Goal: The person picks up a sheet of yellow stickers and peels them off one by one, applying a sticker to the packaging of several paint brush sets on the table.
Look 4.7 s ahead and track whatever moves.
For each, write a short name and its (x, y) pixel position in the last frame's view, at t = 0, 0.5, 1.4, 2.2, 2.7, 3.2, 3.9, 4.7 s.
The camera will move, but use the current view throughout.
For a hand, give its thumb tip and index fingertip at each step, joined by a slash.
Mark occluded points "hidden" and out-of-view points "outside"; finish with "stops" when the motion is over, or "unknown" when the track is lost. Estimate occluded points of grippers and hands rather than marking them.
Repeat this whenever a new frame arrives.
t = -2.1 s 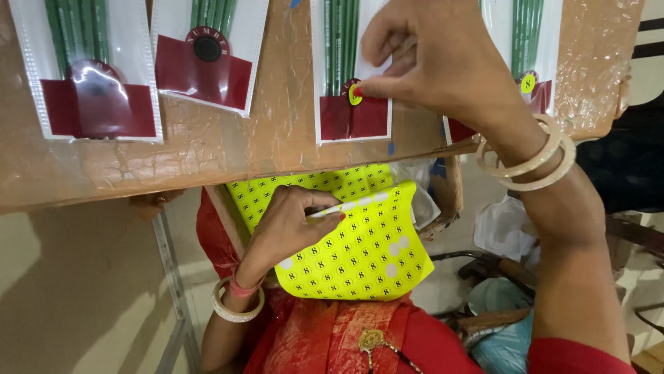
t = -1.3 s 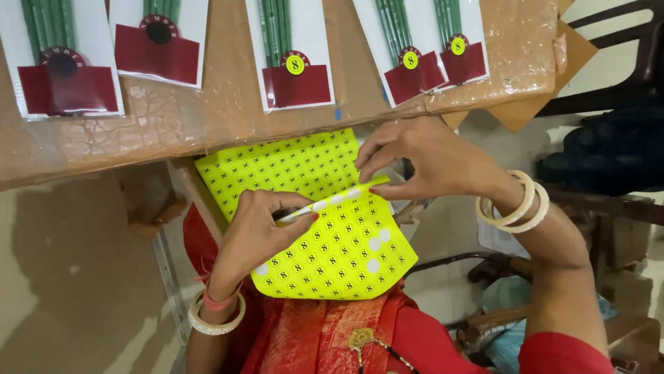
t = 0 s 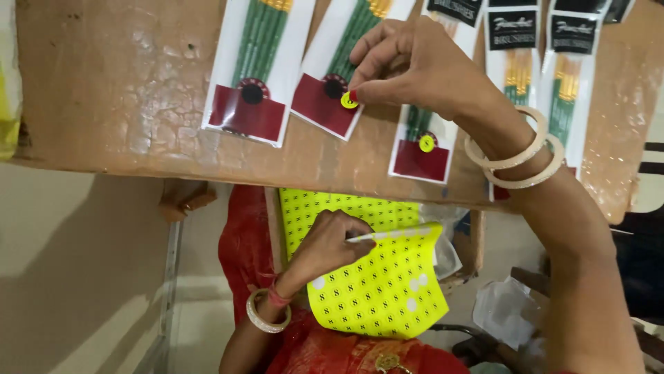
yellow sticker sheet: (379, 283) (378, 276) (378, 276) (390, 279) (422, 370) (464, 296) (518, 287) (531, 338)
round yellow number 8 sticker: (350, 100) (331, 87) (334, 89) (324, 93) stops
right hand: (360, 96)/(356, 88) (343, 82)/(342, 76) (346, 86)/(345, 78) (425, 176)/(438, 146) (375, 329)/(379, 311) (500, 310)/(517, 302) (575, 345)/(602, 336) (589, 346)/(578, 341)

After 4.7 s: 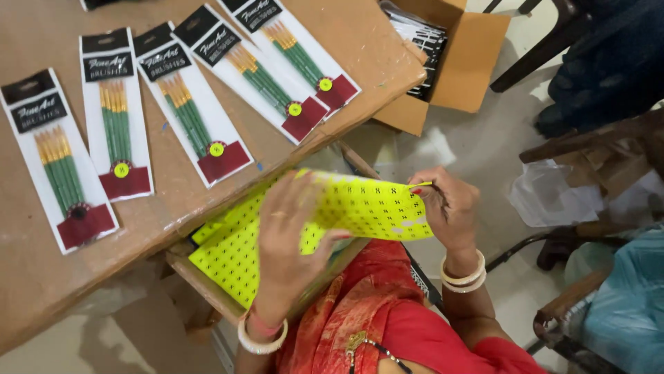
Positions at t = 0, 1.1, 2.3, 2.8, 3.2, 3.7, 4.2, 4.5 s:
yellow sticker sheet: (363, 208) (383, 247) (359, 262) (356, 261) (350, 246) (305, 262) (301, 279) (291, 267)
left hand: (343, 227)/(313, 182) (342, 233)/(343, 211) (322, 246)/(324, 241) (309, 251)/(308, 241) (307, 244)/(303, 256) (295, 242)/(299, 249) (293, 248)/(300, 246) (287, 244)/(294, 236)
right hand: (417, 181)/(418, 182) (404, 198)/(406, 193) (360, 228)/(357, 195) (360, 220)/(361, 213) (361, 210)/(360, 205) (291, 235)/(276, 227) (273, 242)/(265, 242) (271, 247)/(257, 243)

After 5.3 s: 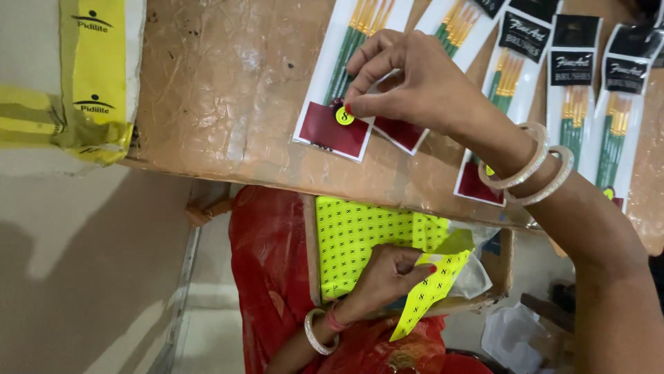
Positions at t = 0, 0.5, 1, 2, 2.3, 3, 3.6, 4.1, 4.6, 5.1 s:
yellow sticker sheet: (434, 280) (434, 281) (434, 281) (435, 281) (435, 284) (429, 292) (422, 293) (416, 292) (420, 283) (424, 288)
green paint brush pack: (353, 68) (353, 68) (353, 68) (353, 68) (353, 68) (355, 9) (220, 30) stops
green paint brush pack: (448, 42) (448, 42) (448, 42) (448, 42) (448, 42) (448, 42) (424, 28) (325, 16) (257, 37) (257, 37)
green paint brush pack: (508, 93) (508, 93) (508, 93) (508, 93) (508, 93) (508, 93) (508, 93) (508, 93) (469, 78) (377, 30)
round yellow number 8 sticker: (490, 169) (490, 169) (490, 169) (490, 169) (490, 169) (490, 169) (490, 169) (490, 169) (451, 129) (375, 119)
round yellow number 8 sticker: hidden hidden hidden hidden hidden hidden (379, 70) (303, 89) (260, 99) (260, 99)
round yellow number 8 sticker: (344, 115) (328, 104) (326, 102) (336, 102) (328, 110) (336, 80) (198, 100) (198, 100) (198, 100) hidden
left hand: (430, 271)/(438, 266) (430, 268)/(433, 265) (430, 268)/(436, 262) (432, 269)/(437, 262) (432, 271)/(436, 266) (419, 276)/(421, 271) (410, 274)/(412, 270) (406, 272)/(407, 265) (410, 270)/(414, 264) (418, 273)/(415, 269)
right hand: (355, 110)/(353, 99) (350, 101)/(348, 90) (347, 100)/(347, 91) (351, 99)/(353, 89) (342, 106)/(357, 56) (329, 55)/outside (409, 47)/outside (326, 15)/(276, 16) (469, 105)/(402, 72) (375, 38)/(350, 45)

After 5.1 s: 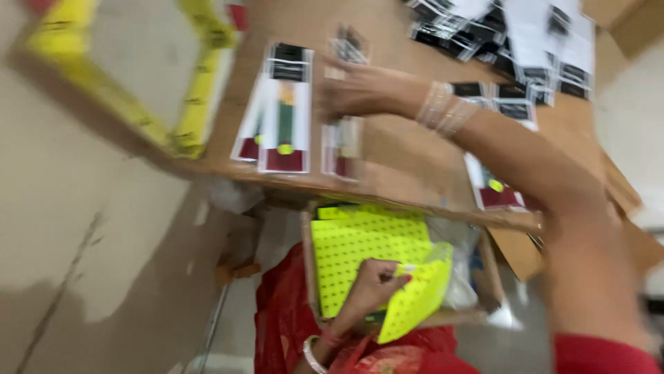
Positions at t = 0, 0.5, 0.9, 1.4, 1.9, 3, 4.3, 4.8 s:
yellow sticker sheet: (417, 293) (420, 311) (419, 309) (408, 297) (410, 304) (405, 300) hidden hidden
green paint brush pack: (344, 106) (311, 93) stops
green paint brush pack: (482, 156) (485, 153) (452, 158) (391, 134) (340, 136) stops
green paint brush pack: (531, 52) (531, 52) (531, 52) (531, 52) (531, 52) (556, 62) (450, 153) (450, 153)
green paint brush pack: hidden hidden hidden hidden hidden (579, 15) (581, 4) outside
round yellow number 8 sticker: (355, 160) (300, 159) (300, 159) (300, 159) hidden hidden hidden hidden
left hand: (409, 279)/(408, 278) (410, 295)/(413, 294) (410, 287)/(409, 292) (394, 279)/(396, 275) (394, 288)/(389, 294) (383, 279)/(380, 282) unknown
right hand: (344, 110)/(330, 117) (467, 167)/(489, 163) (440, 190)/(469, 156) (402, 159)/(414, 119) (427, 157)/(462, 128) (446, 87)/(468, 68) (547, 49)/(556, 23) outside

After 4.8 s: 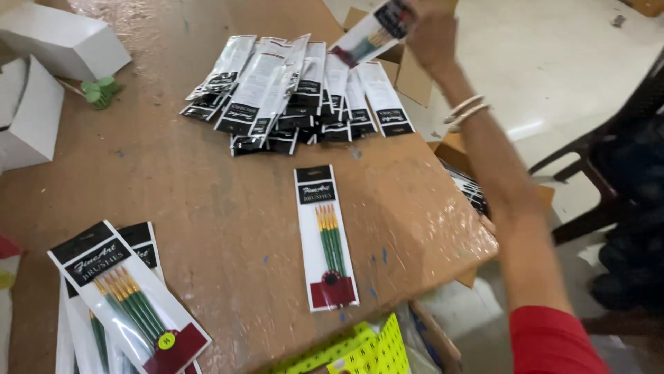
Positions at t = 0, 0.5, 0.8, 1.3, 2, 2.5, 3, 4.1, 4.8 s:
green paint brush pack: (371, 33) (369, 165) (368, 256) stops
green paint brush pack: (384, 99) (384, 99) (384, 99) (395, 107) (387, 104) (524, 159) (510, 259) (418, 267) (418, 267)

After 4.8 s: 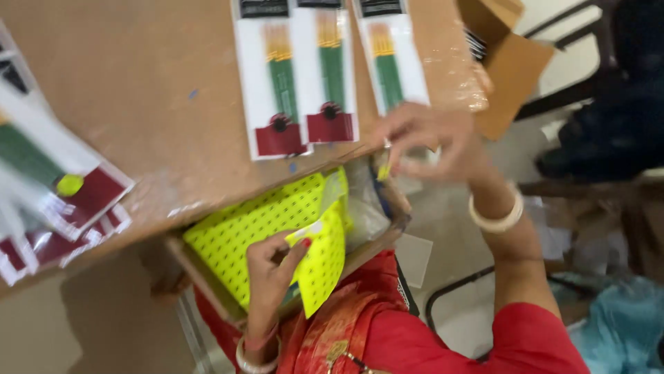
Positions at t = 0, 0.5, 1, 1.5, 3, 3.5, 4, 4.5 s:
yellow sticker sheet: (320, 249) (326, 246) (331, 244) (330, 244) (326, 238) (323, 236) stops
round yellow number 8 sticker: (384, 172) (411, 103) (405, 103) (403, 103) (399, 94) stops
right hand: (392, 169)/(391, 164) (420, 100)/(410, 94) (411, 99)/(406, 93) (406, 98)/(405, 91) (360, 193)/(357, 189) (331, 95)/(330, 92) (330, 94)/(329, 89) (335, 86)/(336, 82)

